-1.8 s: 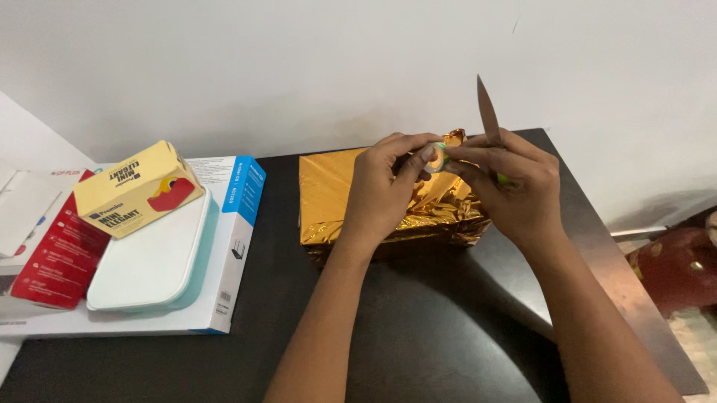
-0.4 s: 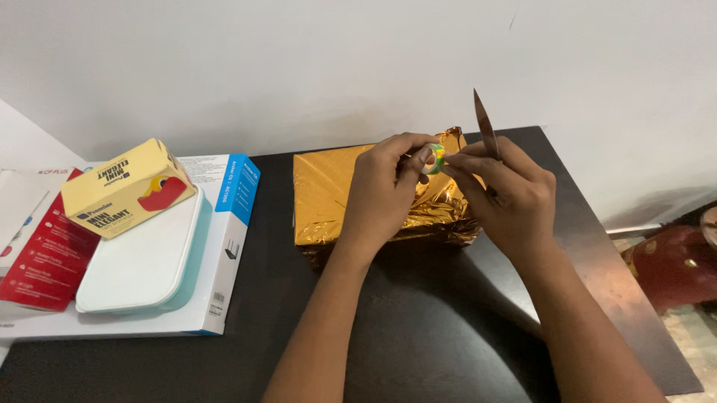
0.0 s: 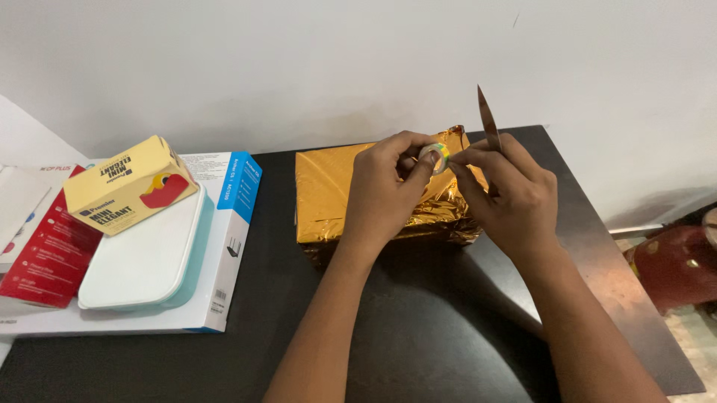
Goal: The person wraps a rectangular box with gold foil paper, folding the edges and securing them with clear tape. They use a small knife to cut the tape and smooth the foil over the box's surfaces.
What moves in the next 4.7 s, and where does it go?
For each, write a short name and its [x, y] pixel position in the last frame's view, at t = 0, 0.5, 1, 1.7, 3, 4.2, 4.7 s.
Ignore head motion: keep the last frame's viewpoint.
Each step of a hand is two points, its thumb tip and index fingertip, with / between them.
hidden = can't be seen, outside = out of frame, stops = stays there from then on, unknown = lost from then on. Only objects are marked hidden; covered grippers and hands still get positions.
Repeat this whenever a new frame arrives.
small roll of clear tape: [436, 158] [436, 161] [438, 159] [455, 162] [458, 170] stops
left hand: [437, 152]/[435, 146] [435, 153]/[439, 141] [433, 151]/[439, 139] [462, 171]/[462, 138] [469, 188]/[462, 167] [455, 173]/[461, 160] [449, 162]/[445, 156]
right hand: [456, 162]/[462, 156] [456, 165]/[463, 159] [441, 176]/[457, 154] [470, 160]/[467, 134] [465, 162]/[466, 151] stops

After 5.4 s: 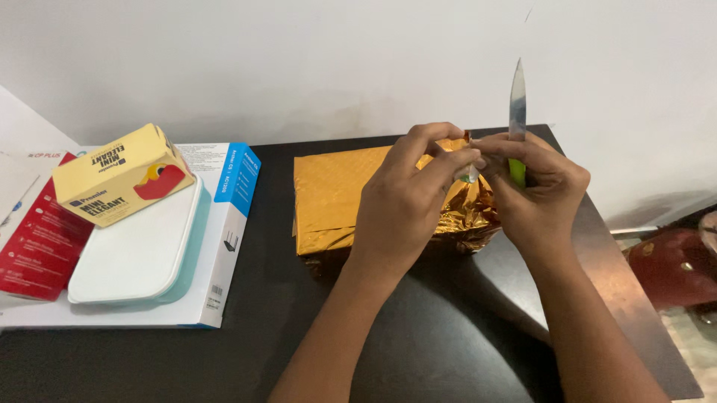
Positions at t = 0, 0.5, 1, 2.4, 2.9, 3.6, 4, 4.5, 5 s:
small roll of clear tape: [467, 170] [466, 174] [466, 173] [450, 160] [442, 169] [445, 169] [444, 167] [441, 169] [444, 178]
small knife with green handle: [516, 135] [514, 137] [516, 137] [526, 139] [511, 153] [504, 149] [514, 147] [503, 156] [502, 156]
left hand: [464, 168]/[475, 149] [460, 162]/[461, 153] [457, 155]/[458, 153] [447, 153]/[464, 130] [439, 158]/[454, 141] [442, 156]/[453, 144] [440, 155]/[456, 139] [436, 158]/[451, 130] [444, 164]/[457, 131]
right hand: [477, 155]/[479, 144] [476, 157]/[476, 146] [477, 158]/[478, 147] [472, 160]/[478, 146] [465, 165]/[467, 159] [466, 170]/[477, 160] [463, 166]/[470, 156] [462, 169]/[468, 165] [459, 177]/[474, 167]

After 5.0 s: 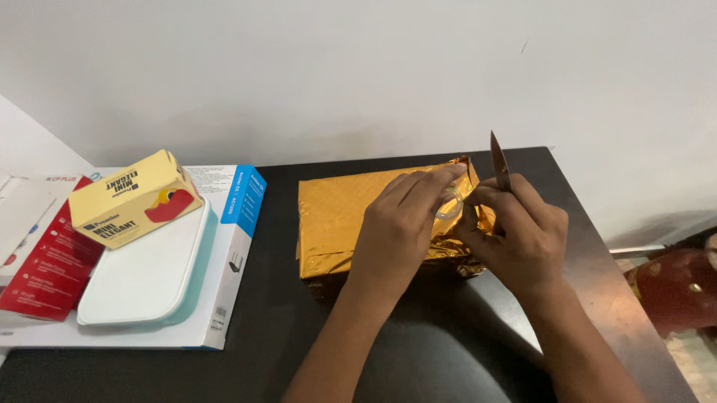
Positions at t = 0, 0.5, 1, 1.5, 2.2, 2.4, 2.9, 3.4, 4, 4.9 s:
small roll of clear tape: [448, 206] [446, 205] [442, 200] [460, 179] [461, 194] [458, 194] [459, 213] [468, 211] [458, 208] [238, 247]
small knife with green handle: [504, 186] [507, 179] [506, 180] [529, 171] [503, 181] [509, 180] [515, 181] [516, 187] [518, 189] [264, 238]
left hand: [448, 193]/[461, 163] [449, 192]/[455, 166] [447, 185]/[448, 154] [474, 206]/[452, 181] [458, 203]/[462, 192] [458, 205]/[459, 194] [472, 221]/[446, 213] [477, 221]/[457, 198] [466, 204]/[458, 198] [200, 244]/[205, 246]
right hand: [463, 205]/[477, 196] [468, 202]/[477, 190] [463, 201]/[465, 186] [485, 181]/[487, 179] [484, 195]/[479, 195] [490, 192]/[485, 194] [493, 197]/[491, 198] [485, 194]/[484, 196] [489, 194]/[482, 193] [219, 280]/[219, 254]

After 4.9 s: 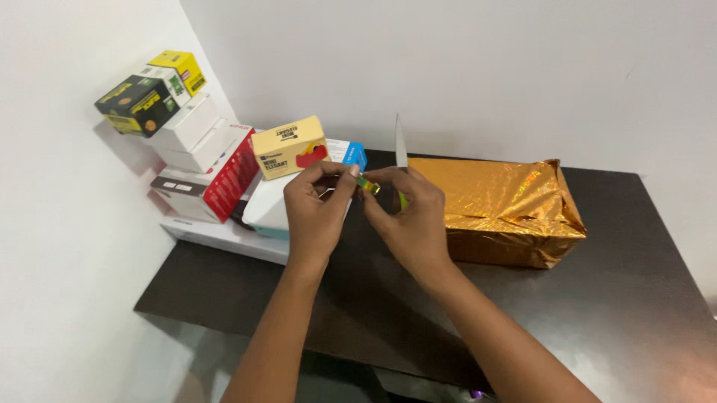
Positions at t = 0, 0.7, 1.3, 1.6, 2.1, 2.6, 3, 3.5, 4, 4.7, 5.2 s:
small roll of clear tape: [367, 185] [325, 205] [325, 207] [327, 212] [330, 214] stops
small knife with green handle: [401, 170] [347, 182] [344, 181] [345, 185] [474, 208] [593, 174] [591, 194] [601, 207] [625, 183] [632, 194] [611, 193]
box wrapped in gold foil: [493, 212] [493, 212] [493, 212] [493, 212] [493, 212] [491, 198] [492, 199] [491, 197] [512, 166] [502, 187] [504, 180]
left hand: [355, 169]/[355, 173] [308, 197]/[305, 193] [312, 202]/[300, 198] [310, 207]/[289, 191] [341, 197]/[330, 176] [473, 233]/[478, 154] [412, 138]/[419, 127] [424, 162]/[420, 192] [465, 206]/[419, 120] [411, 173]/[430, 139] [464, 186]/[433, 139]
right hand: [365, 193]/[370, 175] [319, 210]/[322, 194] [319, 212]/[322, 198] [320, 217]/[324, 201] [454, 206]/[501, 146] [577, 161]/[570, 165] [568, 176]/[563, 179] [587, 172]/[578, 188] [608, 177]/[604, 143] [608, 174]/[606, 167] [588, 178]/[574, 179]

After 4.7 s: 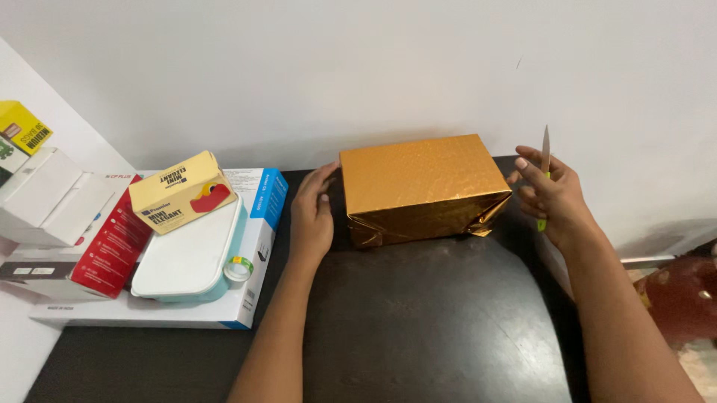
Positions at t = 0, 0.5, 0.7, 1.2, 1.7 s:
small knife with green handle: [544, 177] [525, 179] [534, 171] [545, 162] [552, 166]
box wrapped in gold foil: [423, 190] [424, 182] [430, 173] [435, 157] [446, 160]
left hand: [326, 194]/[337, 155] [380, 202]/[342, 153] [389, 214]/[346, 149] [379, 198]/[344, 145] [397, 216]/[364, 157]
right hand: [519, 161]/[518, 152] [501, 168]/[491, 169] [499, 175]/[502, 147] [507, 164]/[519, 139] [513, 160]/[527, 140]

